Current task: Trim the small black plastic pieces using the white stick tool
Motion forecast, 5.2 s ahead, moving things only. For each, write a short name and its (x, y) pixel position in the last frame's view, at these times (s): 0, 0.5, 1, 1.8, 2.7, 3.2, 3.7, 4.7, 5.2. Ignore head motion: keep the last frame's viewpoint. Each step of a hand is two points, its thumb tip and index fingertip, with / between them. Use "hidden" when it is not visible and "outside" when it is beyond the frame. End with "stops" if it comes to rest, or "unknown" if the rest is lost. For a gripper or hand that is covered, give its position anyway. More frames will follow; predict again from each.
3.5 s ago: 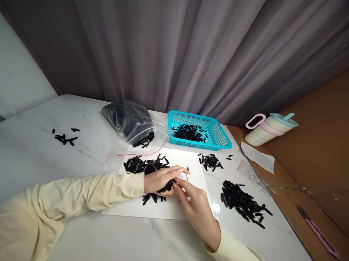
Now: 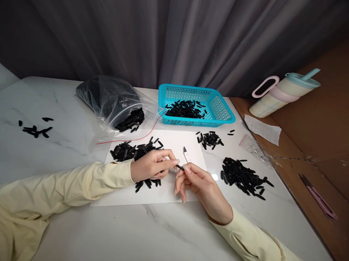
right hand: (184, 165)/(181, 177) (181, 171)/(181, 168) (182, 171)/(177, 163) (181, 173)/(176, 162) (185, 168)/(186, 161) (188, 166)/(186, 161) (186, 169)/(185, 166) stops

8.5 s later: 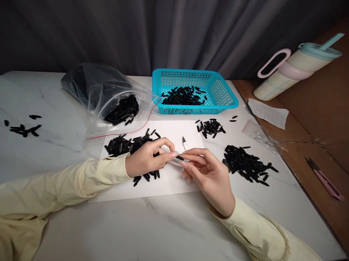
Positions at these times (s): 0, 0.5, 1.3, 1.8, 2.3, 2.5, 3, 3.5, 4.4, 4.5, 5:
small black plastic piece: (180, 157) (179, 158) (179, 159) (180, 158) (179, 158) (179, 158) (177, 159) (181, 158) (187, 164) stops
left hand: (176, 154)/(172, 156) (177, 155)/(173, 156) (177, 153)/(173, 155) (177, 153)/(171, 155) (177, 153)/(172, 156) (176, 153)/(171, 155) (176, 153)/(171, 156) (179, 161)/(174, 157) (180, 168)/(172, 163) stops
right hand: (183, 162)/(186, 155) (184, 160)/(186, 155) (184, 163)/(187, 154) (186, 162)/(186, 152) (186, 162)/(185, 152) (186, 162)/(185, 150) (185, 165)/(185, 149) (178, 165)/(178, 154) (182, 166)/(196, 170) (182, 165)/(195, 170) (181, 169)/(196, 174)

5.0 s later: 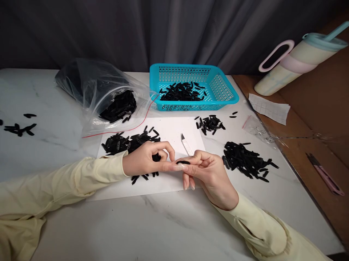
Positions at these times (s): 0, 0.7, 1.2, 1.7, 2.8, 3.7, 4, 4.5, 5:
white stick tool with blade tip: (187, 147) (187, 147) (184, 144) (194, 139) (228, 145) (245, 167) (244, 168) (242, 176) (205, 205)
small black plastic piece: (183, 162) (179, 159) (173, 153) (173, 154) (173, 150) (175, 155) (175, 156) (175, 155) (175, 152)
handful of black plastic pieces: (156, 157) (157, 169) (155, 165) (156, 165) (154, 161) hidden hidden hidden hidden
left hand: (178, 166)/(170, 163) (177, 154)/(170, 169) (174, 148)/(161, 162) (172, 150)/(160, 162) (174, 147)/(163, 161) (174, 153)/(166, 167) (174, 153)/(166, 168) (174, 152)/(166, 168) (174, 150)/(166, 165)
right hand: (179, 167)/(195, 171) (178, 162)/(176, 161) (188, 153)/(184, 136) (200, 151)/(187, 138) (188, 153)/(190, 159) (187, 160)/(195, 172) (187, 160)/(194, 172) (184, 159)/(190, 171) (185, 166)/(179, 170)

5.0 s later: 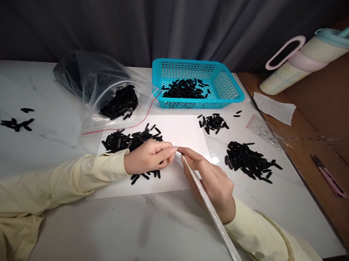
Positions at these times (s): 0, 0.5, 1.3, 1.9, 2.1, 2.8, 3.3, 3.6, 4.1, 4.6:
white stick tool with blade tip: (209, 207) (255, 160) (255, 162) (251, 156) (250, 155) (247, 154) (248, 156) (244, 156) (201, 166) (191, 162)
handful of black plastic pieces: hidden hidden hidden hidden hidden hidden (156, 162) (157, 160) (149, 153) (141, 146)
left hand: (177, 149)/(169, 164) (177, 150)/(167, 164) (176, 152)/(167, 166) (176, 152)/(167, 165) (177, 152)/(166, 166) (178, 150)/(162, 166) (180, 145)/(165, 164) (179, 142)/(165, 161) (203, 64)/(189, 66) (171, 126)/(152, 137)
right hand: (188, 166)/(182, 170) (192, 153)/(203, 166) (190, 157)/(196, 164) (191, 154)/(203, 165) (191, 153)/(203, 165) (192, 154)/(200, 164) (191, 155)/(204, 168) (190, 156)/(196, 166) (190, 151)/(185, 151) (194, 144)/(186, 140)

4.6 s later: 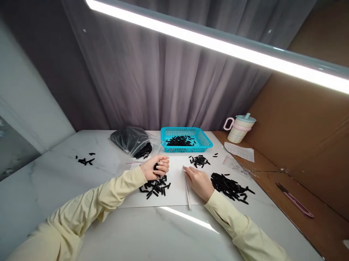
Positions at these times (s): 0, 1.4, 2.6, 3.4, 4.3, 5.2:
left hand: (171, 158)/(162, 161) (162, 161)/(161, 170) (148, 178)/(152, 166) (152, 164)/(143, 172) (167, 158)/(160, 164) (168, 161)/(168, 162)
right hand: (186, 172)/(182, 171) (163, 177)/(171, 176) (161, 172)/(162, 176) (162, 169)/(163, 173) (156, 181)/(162, 177) (165, 186)/(165, 196)

